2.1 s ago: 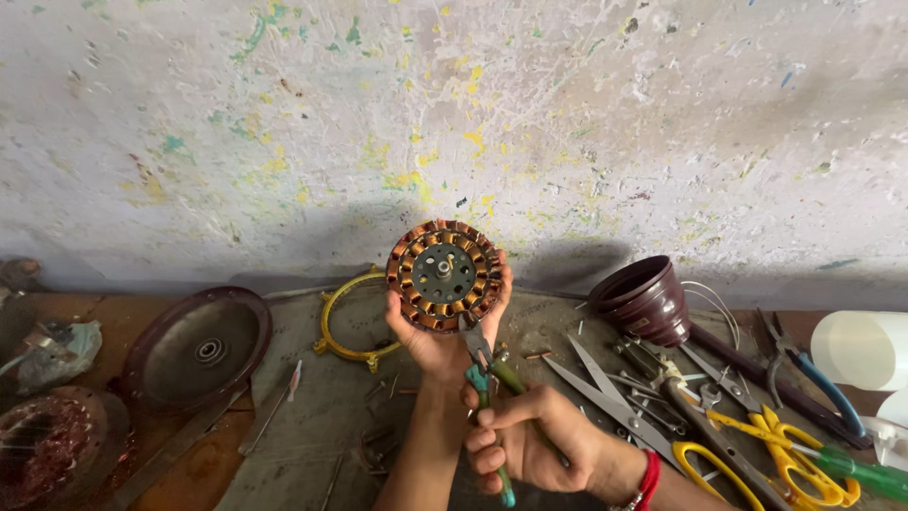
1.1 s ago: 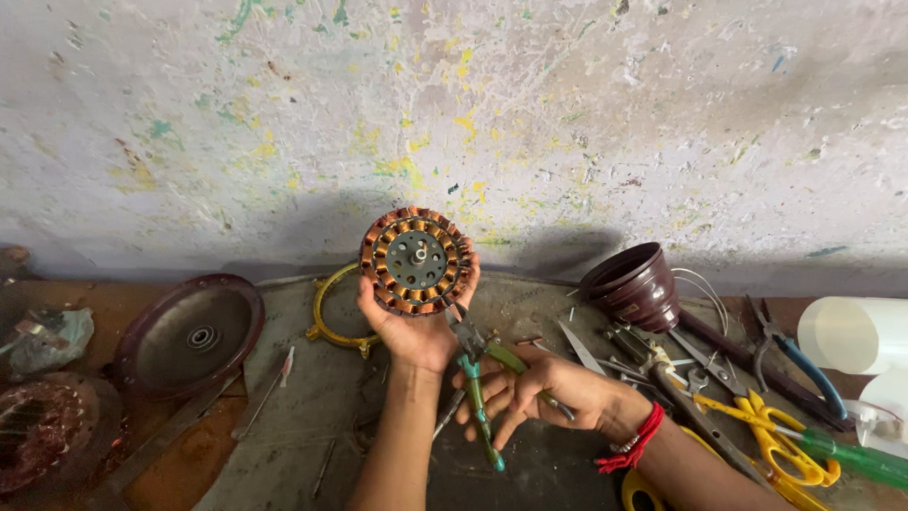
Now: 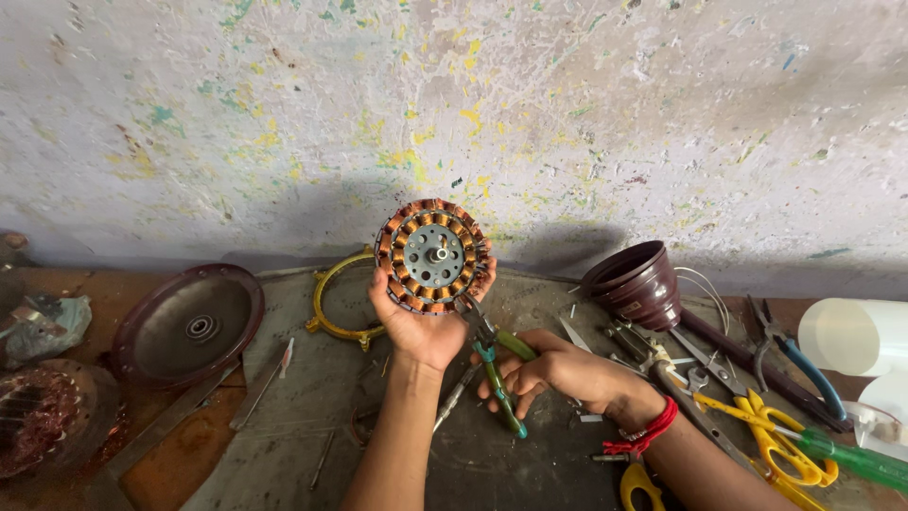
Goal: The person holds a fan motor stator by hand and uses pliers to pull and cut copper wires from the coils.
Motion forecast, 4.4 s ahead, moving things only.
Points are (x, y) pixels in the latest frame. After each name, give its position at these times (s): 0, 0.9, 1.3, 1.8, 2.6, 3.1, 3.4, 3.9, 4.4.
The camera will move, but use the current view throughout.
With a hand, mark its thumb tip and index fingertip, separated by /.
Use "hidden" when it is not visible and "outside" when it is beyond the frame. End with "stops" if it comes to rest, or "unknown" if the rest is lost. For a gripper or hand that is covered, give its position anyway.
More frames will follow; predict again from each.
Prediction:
copper-wound fan motor stator: (433, 255) (435, 259) (420, 256) (411, 256) (437, 259) (436, 257) (440, 259) (430, 253) (444, 253)
left hand: (380, 271)/(432, 227) (373, 270)/(446, 221) (351, 273)/(448, 221) (350, 275)/(412, 220) (373, 269)/(442, 224) (380, 269)/(439, 222) (371, 269)/(440, 223) (384, 265)/(432, 230) (422, 278)/(439, 233)
right hand: (525, 388)/(484, 369) (522, 396)/(483, 383) (520, 400)/(463, 387) (518, 405)/(453, 368) (513, 389)/(476, 371) (516, 389)/(462, 358) (524, 387)/(464, 356) (520, 380)/(469, 351) (517, 375)/(483, 343)

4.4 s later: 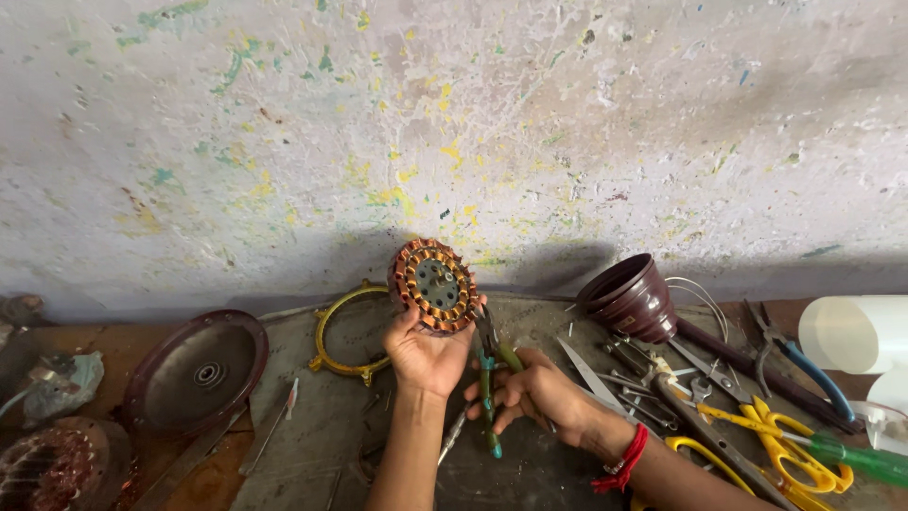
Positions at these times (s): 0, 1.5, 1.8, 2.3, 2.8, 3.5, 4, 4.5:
copper-wound fan motor stator: (433, 285) (427, 290) (424, 294) (425, 295) (425, 296) (413, 291) (416, 292) (422, 292)
green-handled cutting pliers: (495, 363) (494, 344) (497, 339) (482, 342) (480, 354) (481, 371) stops
left hand: (412, 310)/(428, 266) (364, 295)/(428, 262) (365, 296)/(423, 269) (370, 298)/(421, 273) (368, 296)/(434, 266) (358, 297)/(406, 265) (361, 295)/(406, 262) (371, 291)/(419, 266)
right hand: (511, 397)/(478, 368) (507, 394)/(484, 329) (510, 394)/(486, 321) (504, 397)/(468, 350) (502, 399)/(475, 365) (513, 402)/(485, 384) (522, 408)/(495, 388) (518, 394)/(499, 385)

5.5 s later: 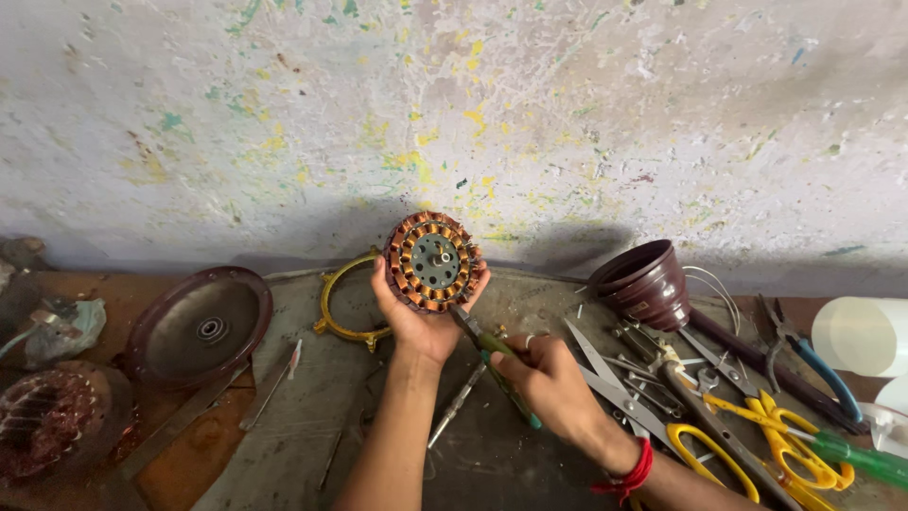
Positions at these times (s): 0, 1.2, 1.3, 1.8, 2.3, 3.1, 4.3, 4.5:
left hand: (377, 260)/(434, 232) (358, 269)/(415, 226) (356, 267)/(415, 225) (372, 264)/(432, 231) (391, 251)/(451, 232) (378, 253)/(440, 230) stops
right hand: (497, 358)/(493, 366) (488, 383)/(487, 352) (486, 387)/(481, 372) (499, 389)/(477, 375) (495, 404)/(467, 372) (514, 406)/(484, 368) (514, 399)/(492, 383) (512, 399)/(492, 384)

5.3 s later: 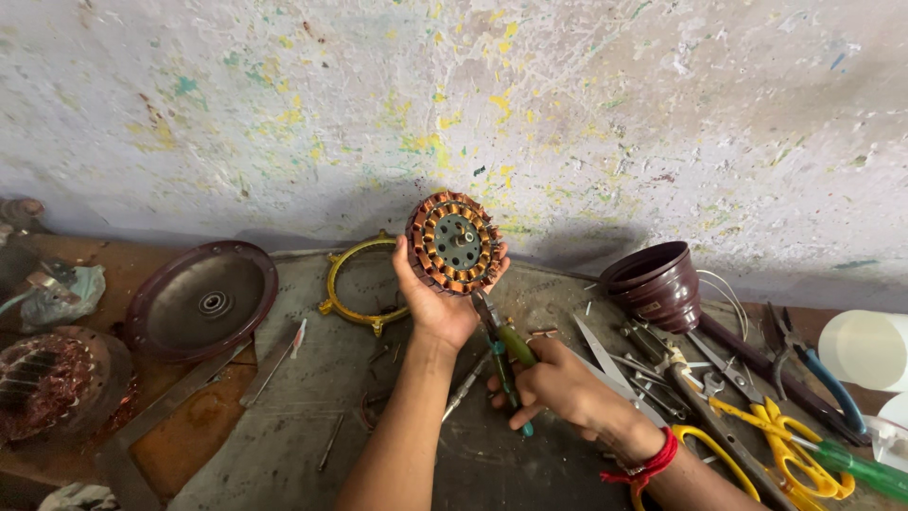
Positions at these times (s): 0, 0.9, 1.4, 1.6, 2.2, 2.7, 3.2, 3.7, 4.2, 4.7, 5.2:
left hand: (398, 238)/(457, 213) (397, 239)/(461, 213) (399, 239)/(462, 215) (402, 238)/(468, 214) (388, 246)/(454, 213) (380, 245)/(442, 208) stops
right hand: (525, 389)/(501, 380) (527, 388)/(506, 380) (523, 390)/(500, 388) (525, 390)/(503, 383) (473, 387)/(495, 391) (501, 386)/(485, 367) (520, 386)/(497, 382) (518, 383)/(493, 382) (516, 383)/(497, 385) (472, 382)/(485, 395) (465, 388)/(490, 389)

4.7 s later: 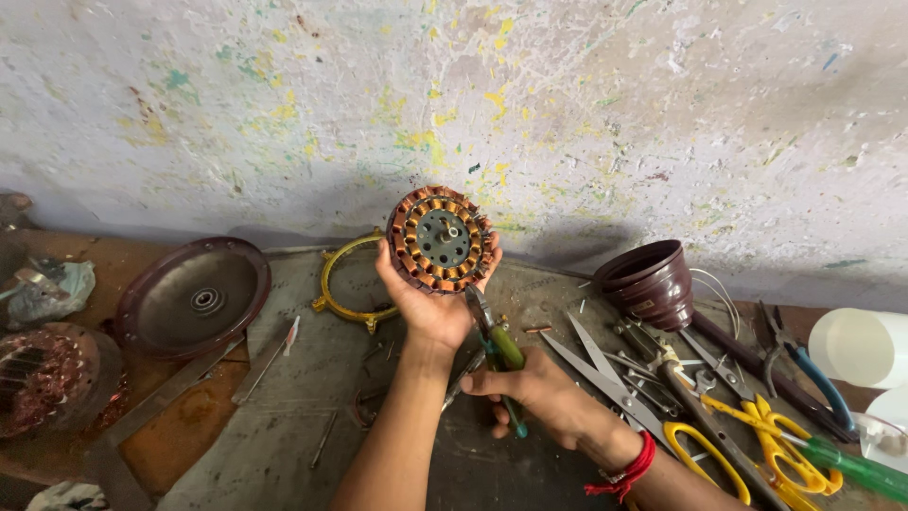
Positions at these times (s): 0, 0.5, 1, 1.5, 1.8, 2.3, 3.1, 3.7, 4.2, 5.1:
left hand: (380, 242)/(441, 206) (375, 245)/(439, 208) (376, 241)/(442, 206) (381, 239)/(445, 209) (385, 241)/(449, 209) (383, 243)/(446, 212) (382, 241)/(448, 208) (402, 238)/(462, 210) (384, 240)/(451, 205) (378, 246)/(432, 205)
right hand: (468, 382)/(481, 395) (461, 388)/(486, 389) (513, 384)/(484, 380) (512, 383)/(494, 383) (475, 358)/(498, 382) (457, 375)/(489, 389) (516, 380)/(498, 385) (521, 382)/(506, 387) (466, 388)/(489, 387) (466, 385)/(493, 393)

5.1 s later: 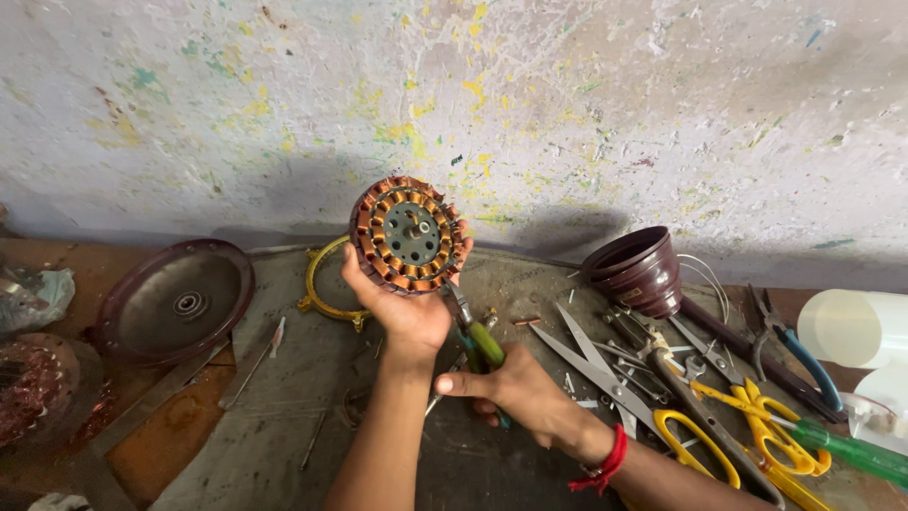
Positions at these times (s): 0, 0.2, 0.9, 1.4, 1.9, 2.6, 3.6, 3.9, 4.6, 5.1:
left hand: (346, 246)/(403, 202) (347, 246)/(411, 202) (343, 246)/(413, 203) (354, 241)/(414, 204) (358, 242)/(424, 208) (355, 243)/(420, 207) (351, 241)/(418, 207) stops
right hand: (443, 384)/(472, 391) (435, 394)/(469, 388) (493, 379)/(477, 384) (502, 379)/(475, 369) (505, 386)/(478, 380) (443, 383)/(467, 374) (499, 376)/(481, 374) (497, 379)/(474, 365) (496, 379)/(475, 368) (495, 375)/(469, 362)

